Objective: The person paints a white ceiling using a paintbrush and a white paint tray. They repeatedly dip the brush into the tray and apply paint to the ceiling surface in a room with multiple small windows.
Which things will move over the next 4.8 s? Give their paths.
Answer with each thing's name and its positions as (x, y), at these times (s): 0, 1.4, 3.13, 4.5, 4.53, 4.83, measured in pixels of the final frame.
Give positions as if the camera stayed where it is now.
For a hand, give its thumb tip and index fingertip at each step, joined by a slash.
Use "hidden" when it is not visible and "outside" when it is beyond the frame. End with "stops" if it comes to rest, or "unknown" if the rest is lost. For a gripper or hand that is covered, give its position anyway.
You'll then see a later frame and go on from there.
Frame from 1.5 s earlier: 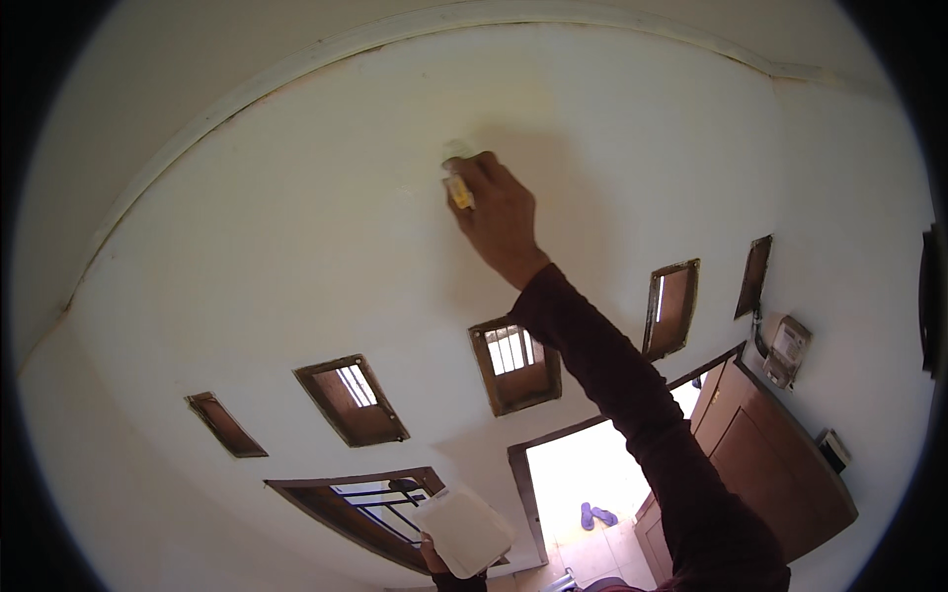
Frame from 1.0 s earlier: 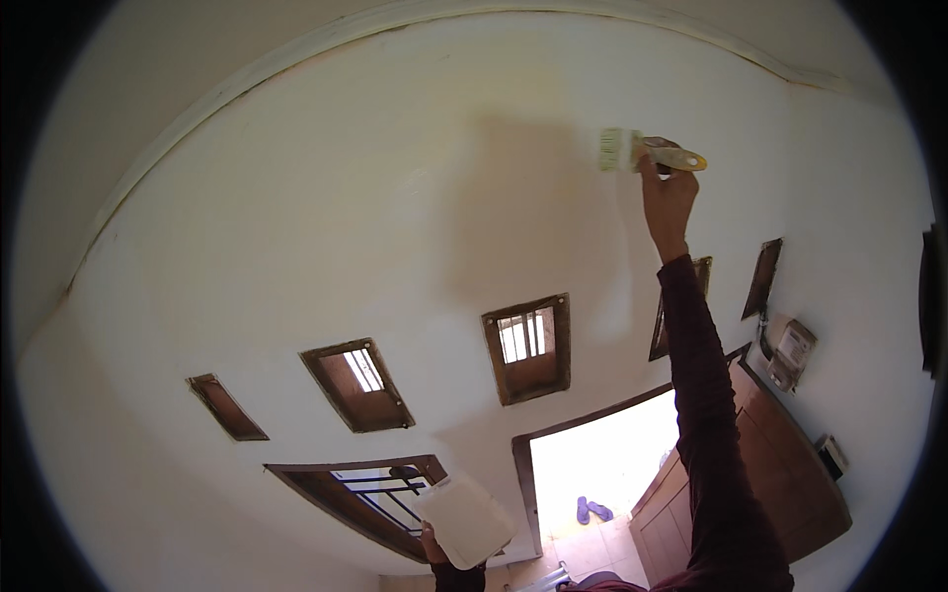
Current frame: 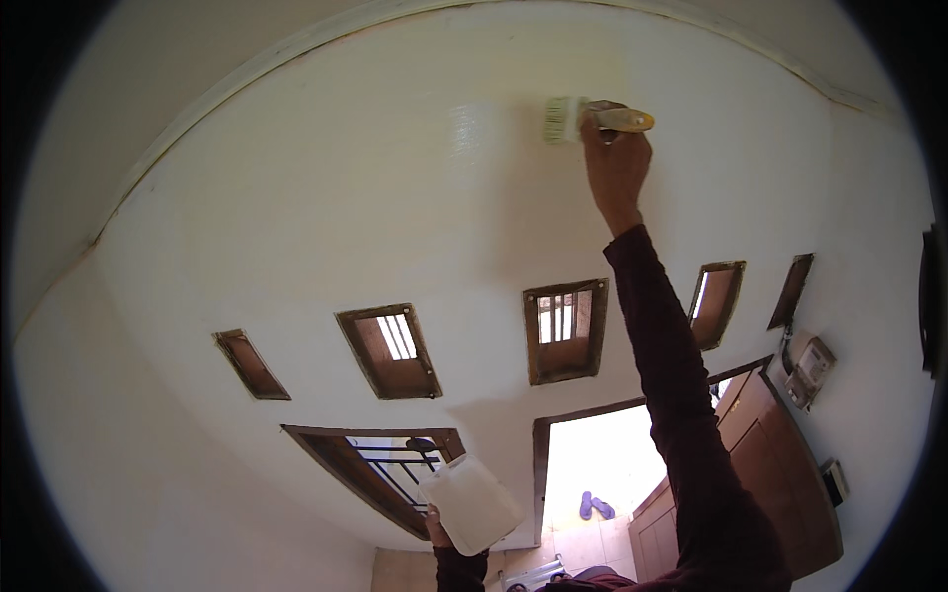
paintbrush with yellow-tipped handle: (592, 118) (495, 169) (679, 171) (599, 259) (614, 260) (663, 266)
right hand: (582, 114)/(588, 108) (490, 184)/(492, 161) (674, 180)/(677, 168) (592, 263)/(596, 251) (607, 262)/(611, 251) (655, 265)/(657, 255)

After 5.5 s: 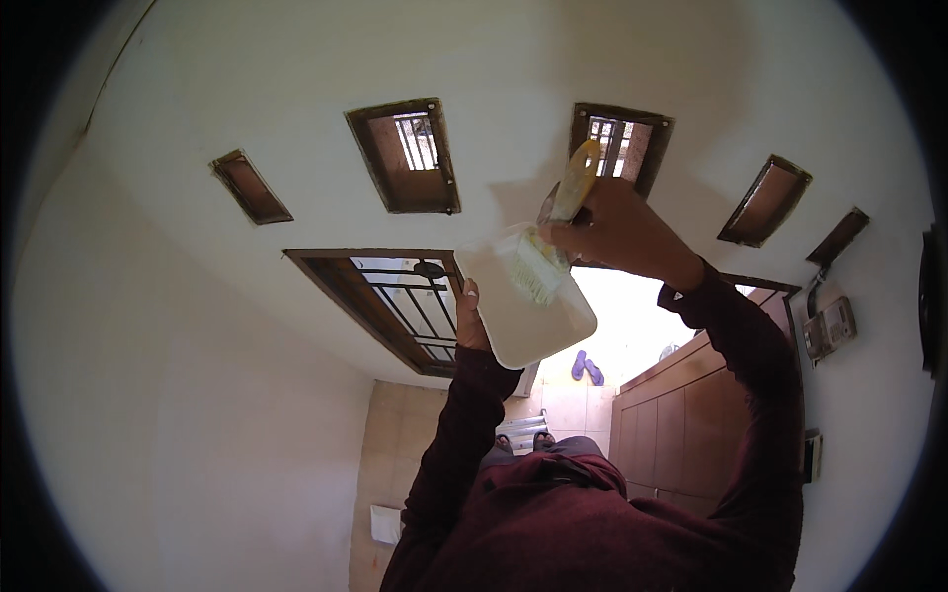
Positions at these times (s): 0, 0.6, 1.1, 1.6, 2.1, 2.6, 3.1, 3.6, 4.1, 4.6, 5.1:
paintbrush with yellow-tipped handle: (560, 219) (577, 220) outside hidden outside hidden hidden hidden hidden hidden outside
white plastic paint tray: (527, 302) (515, 277) (502, 287) (489, 305) (481, 312) (479, 311) (466, 317) (471, 315) (460, 321) (459, 323) (460, 329)
left hand: (471, 285)/(494, 254) (455, 255)/(482, 226) (447, 276)/(475, 244) (435, 298)/(465, 266) (426, 304)/(460, 274) (424, 304)/(461, 277) (410, 314)/(444, 282) (417, 310)/(455, 282) (408, 316)/(443, 288) (410, 323)/(441, 290) (406, 325)/(444, 294)
right hand: (549, 228)/(557, 222) (603, 201)/(587, 203) outside unknown

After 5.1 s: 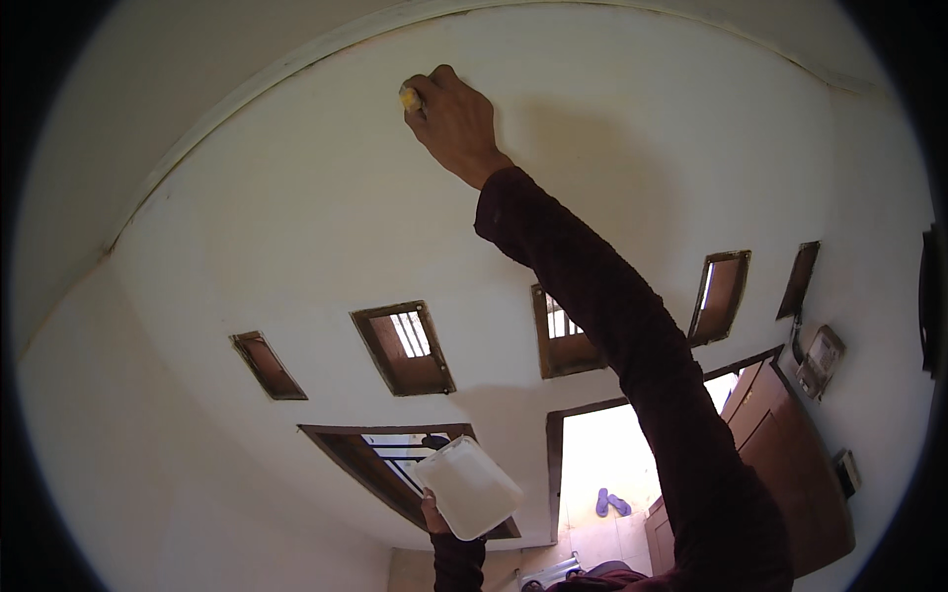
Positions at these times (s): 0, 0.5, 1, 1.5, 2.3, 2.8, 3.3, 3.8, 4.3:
paintbrush with yellow-tipped handle: (413, 98) (605, 64) (486, 103) (603, 103) (695, 107) (593, 60) (679, 47) (632, 16) (612, 19)
left hand: (420, 488)/(450, 460) (426, 488)/(452, 458) (421, 490)/(452, 460) (433, 482)/(457, 454) (436, 483)/(469, 452) stops
right hand: (415, 104)/(417, 91) (585, 69)/(591, 56) (478, 111)/(491, 102) (594, 112)/(596, 97) (681, 103)/(689, 96) (588, 67)/(591, 59) (666, 47)/(676, 36) (633, 12)/(634, 20) (613, 28)/(617, 17)

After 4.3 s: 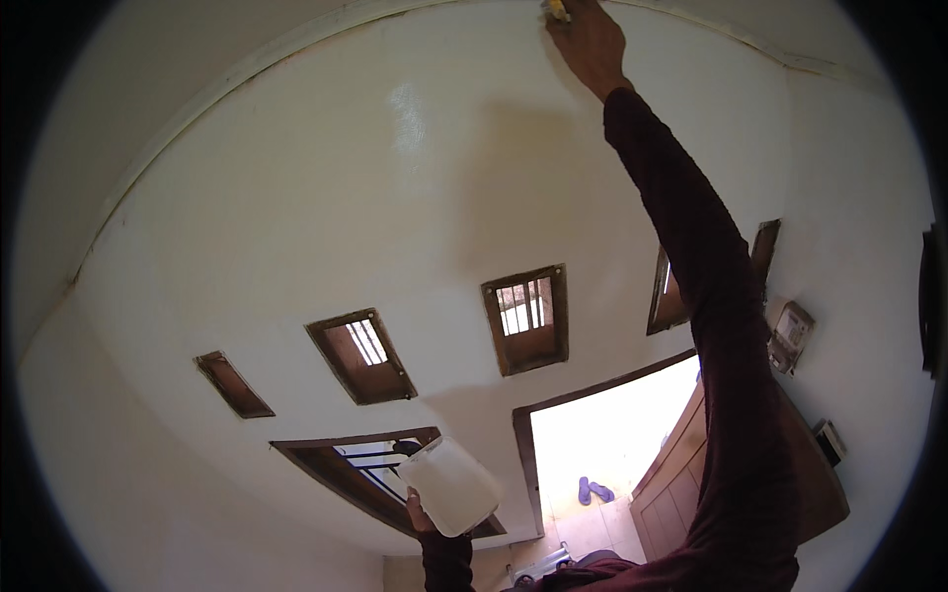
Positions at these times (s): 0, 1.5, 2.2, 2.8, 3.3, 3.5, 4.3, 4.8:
paintbrush with yellow-tipped handle: (554, 9) (649, 142) (564, 162) (509, 202) (452, 436) (455, 430) (489, 416) (480, 401)
white plastic paint tray: (449, 485) (459, 484) (460, 485) (462, 476) (471, 477) (471, 475) (455, 465) (441, 462)
left hand: (408, 489)/(432, 459) (415, 481)/(439, 460) (417, 481)/(442, 460) (422, 481)/(440, 454) (428, 471)/(448, 440) (428, 472)/(450, 444) (409, 464)/(428, 436) (394, 465)/(409, 437)
right hand: (555, 18)/(559, 7) (639, 141)/(647, 130) (559, 165)/(564, 153) (498, 211)/(495, 199) (449, 451)/(454, 433) (451, 446)/(454, 430) (498, 401)/(492, 401) (495, 388)/(483, 388)

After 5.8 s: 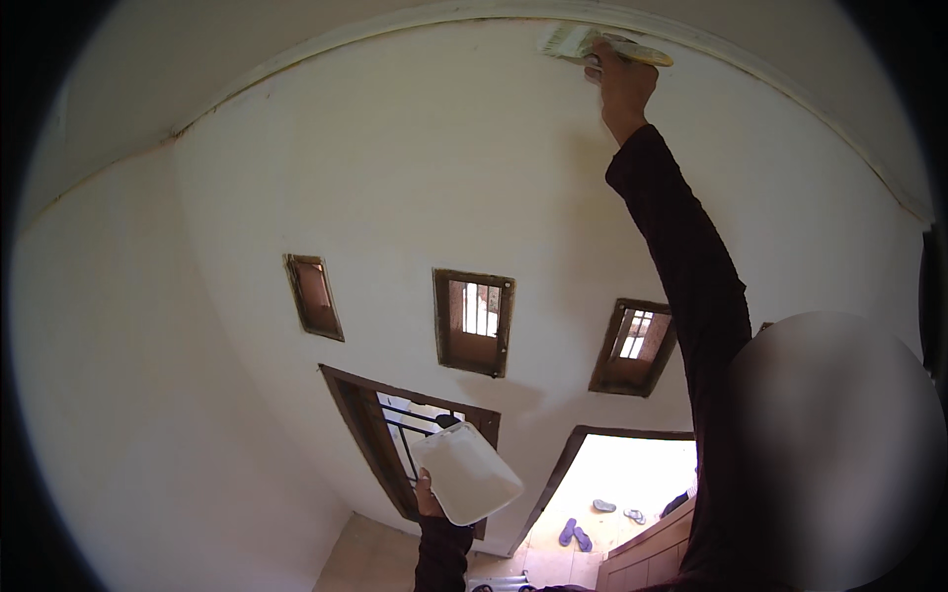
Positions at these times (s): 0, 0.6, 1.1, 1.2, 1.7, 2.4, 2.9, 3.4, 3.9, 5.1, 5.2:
paintbrush with yellow-tipped handle: (601, 46) (575, 32) (648, 45) (665, 49) (719, 66) (617, 58) (708, 83) (601, 95) (689, 123) (564, 155) (594, 165)
right hand: (597, 43)/(605, 44) (564, 30)/(575, 37) (638, 39)/(646, 47) (654, 40)/(661, 48) (703, 53)/(709, 58) (606, 56)/(614, 69) (685, 75)/(696, 74) (590, 94)/(598, 90) (669, 117)/(674, 111) (557, 156)/(564, 148) (587, 163)/(593, 155)

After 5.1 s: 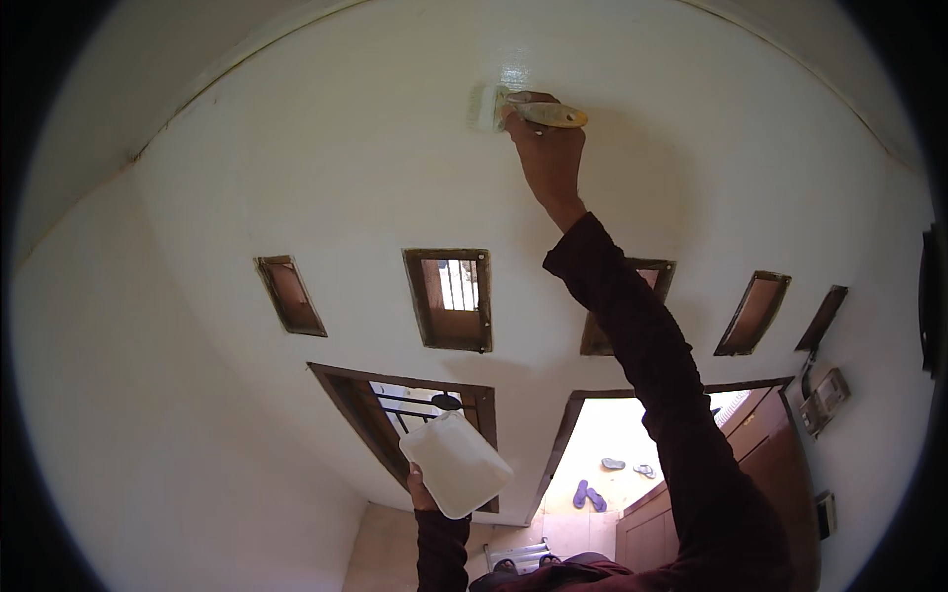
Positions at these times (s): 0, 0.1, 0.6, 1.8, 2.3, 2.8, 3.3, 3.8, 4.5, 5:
paintbrush with yellow-tipped handle: (524, 110) (558, 117) (690, 107) (681, 25) (548, 15) (572, 39) (533, 80) (592, 106) (634, 155) (475, 155)
right hand: (516, 111)/(523, 103) (550, 115)/(556, 107) (677, 103)/(688, 94) (663, 27)/(671, 16) (534, 11)/(549, 9) (576, 46)/(574, 30) (521, 87)/(528, 73) (588, 121)/(588, 100) (623, 158)/(631, 145) (469, 175)/(467, 153)

